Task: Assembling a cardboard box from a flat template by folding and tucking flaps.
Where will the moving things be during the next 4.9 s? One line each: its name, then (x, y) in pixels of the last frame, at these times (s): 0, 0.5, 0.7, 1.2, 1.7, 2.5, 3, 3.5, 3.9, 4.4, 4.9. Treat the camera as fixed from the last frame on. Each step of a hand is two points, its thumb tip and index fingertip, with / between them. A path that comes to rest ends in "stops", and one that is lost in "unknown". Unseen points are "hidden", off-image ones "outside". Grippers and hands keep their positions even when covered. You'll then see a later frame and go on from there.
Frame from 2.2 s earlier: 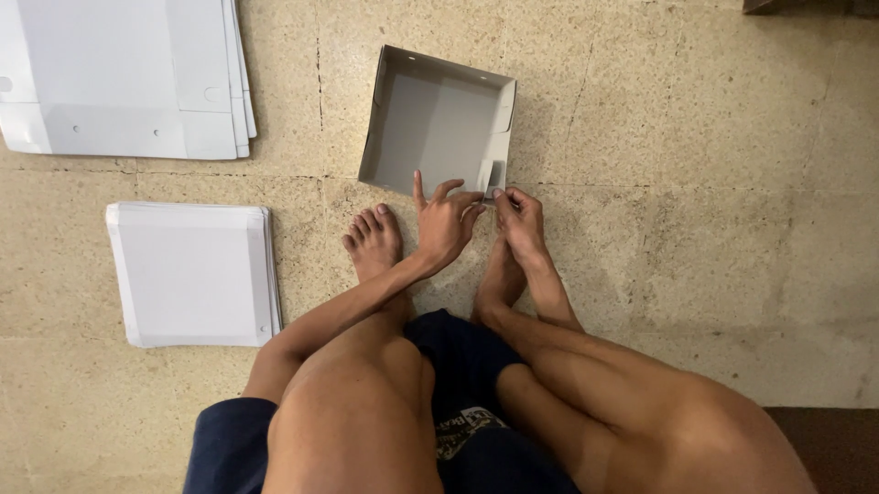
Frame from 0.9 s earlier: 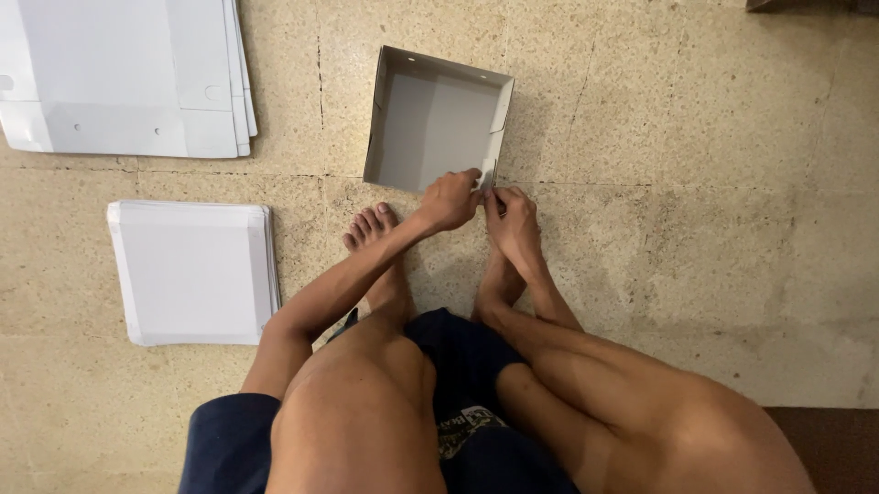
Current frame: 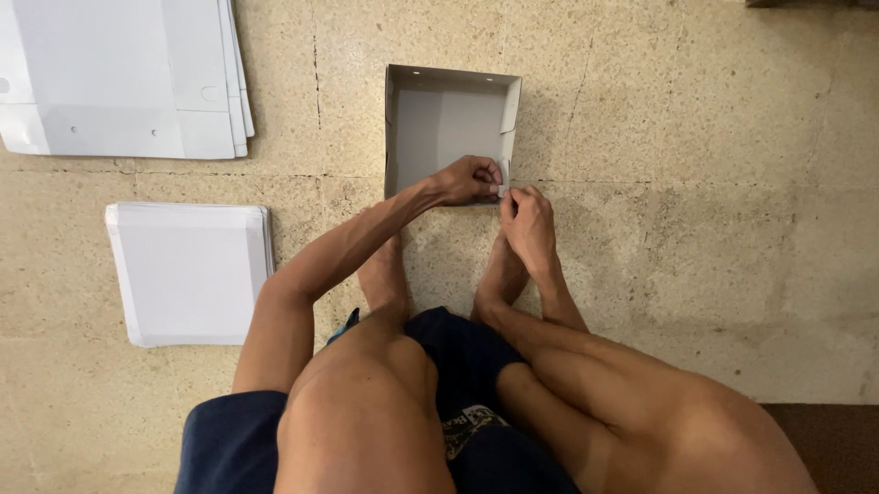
open gray cardboard box: (452, 137) (453, 138) (453, 140) (452, 146) (451, 155) stops
left hand: (500, 191)/(503, 183) (503, 191)/(503, 181) (485, 175)/(486, 167) (390, 193)/(382, 194) (386, 203)/(380, 207) (385, 199)/(380, 204) (399, 108)/(390, 116) (383, 104)/(389, 109) (386, 112)/(387, 108) stops
right hand: (509, 192)/(507, 197) (510, 195)/(508, 202) (506, 193)/(509, 201) (498, 205)/(513, 216) (502, 209)/(517, 218) (501, 199)/(519, 205) (504, 122)/(525, 109) (516, 104)/(506, 117) (509, 108)/(516, 100) (507, 114)/(511, 106) (507, 109)/(505, 115)

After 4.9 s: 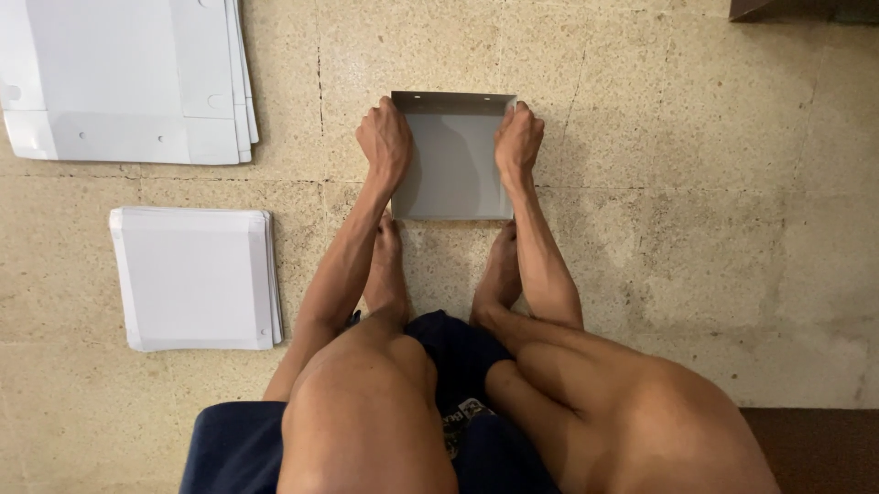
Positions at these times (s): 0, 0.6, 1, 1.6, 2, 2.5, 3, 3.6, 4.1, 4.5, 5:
open gray cardboard box: (453, 156) (454, 158) (452, 155) (454, 156) (454, 159) (454, 160) (453, 149) (452, 147) (420, 147) (455, 134) (464, 126)
left hand: (392, 118)/(390, 119) (394, 112)/(397, 91) (394, 115)/(404, 98) (404, 168)/(379, 152) (398, 208)/(388, 213) (395, 207)/(387, 211) (398, 188)/(382, 191) (397, 215)/(400, 186) (390, 186)/(347, 164) (415, 172)/(395, 136) (406, 200)/(399, 168)
right hand: (507, 111)/(504, 118) (508, 112)/(505, 95) (509, 116)/(494, 99) (496, 166)/(521, 153) (505, 209)/(517, 221) (509, 204)/(521, 214) (509, 194)/(519, 176) (494, 207)/(501, 185) (471, 237)/(477, 233) (493, 200)/(513, 163) (497, 197)/(523, 164)

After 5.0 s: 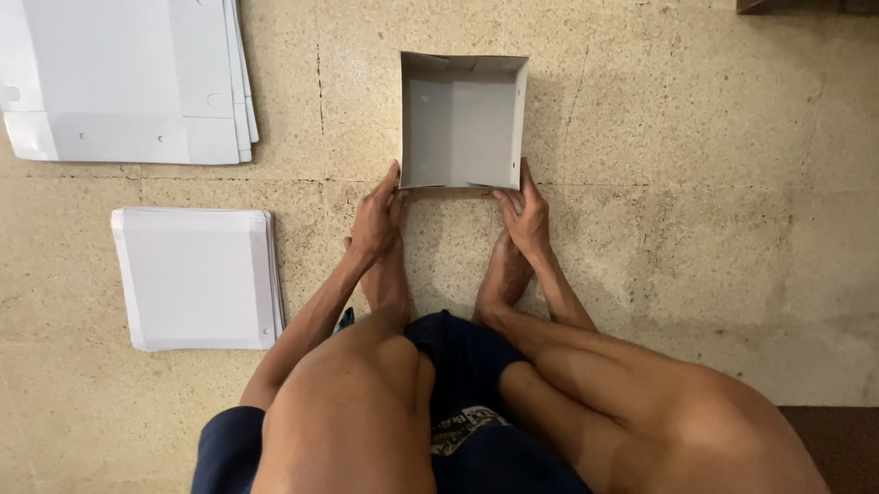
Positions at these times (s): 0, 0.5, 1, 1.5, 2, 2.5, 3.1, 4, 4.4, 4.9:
open gray cardboard box: (463, 121) (467, 121) (465, 122) (453, 118) (453, 141) (453, 162) stops
left hand: (405, 196)/(398, 164) (423, 188)/(414, 191) (414, 186)/(413, 193) (401, 167)/(379, 134) (400, 193)/(390, 184) (395, 214)/(386, 218) (396, 206)/(385, 213) (388, 122)/(387, 121) stops
right hand: (497, 192)/(523, 159) (490, 193)/(493, 191) (491, 194)/(493, 195) (440, 224)/(437, 194) (507, 177)/(517, 174) (503, 211)/(517, 217) (503, 200)/(519, 209) (508, 111)/(512, 104) (505, 111)/(511, 106) (506, 113)/(506, 112)

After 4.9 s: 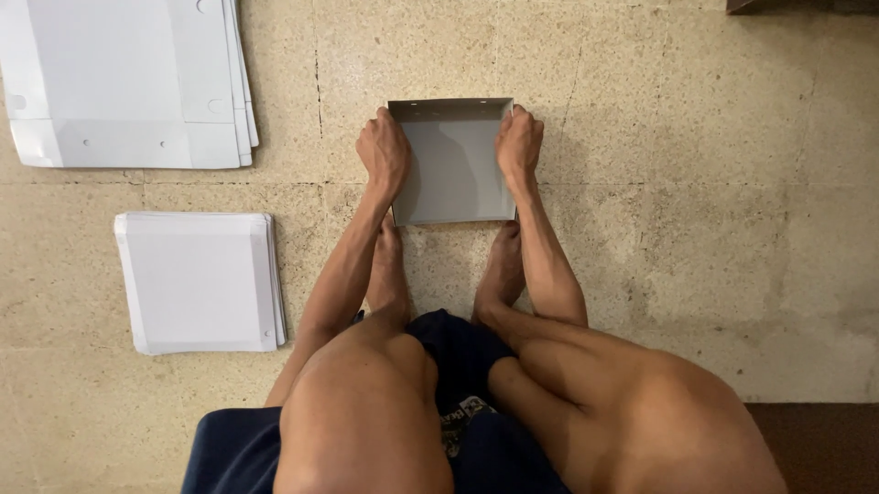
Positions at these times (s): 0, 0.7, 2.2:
left hand: (387, 131)/(389, 129) (386, 118)/(387, 123) (400, 205)/(388, 220)
right hand: (505, 116)/(505, 115) (506, 106)/(512, 107) (503, 197)/(515, 217)

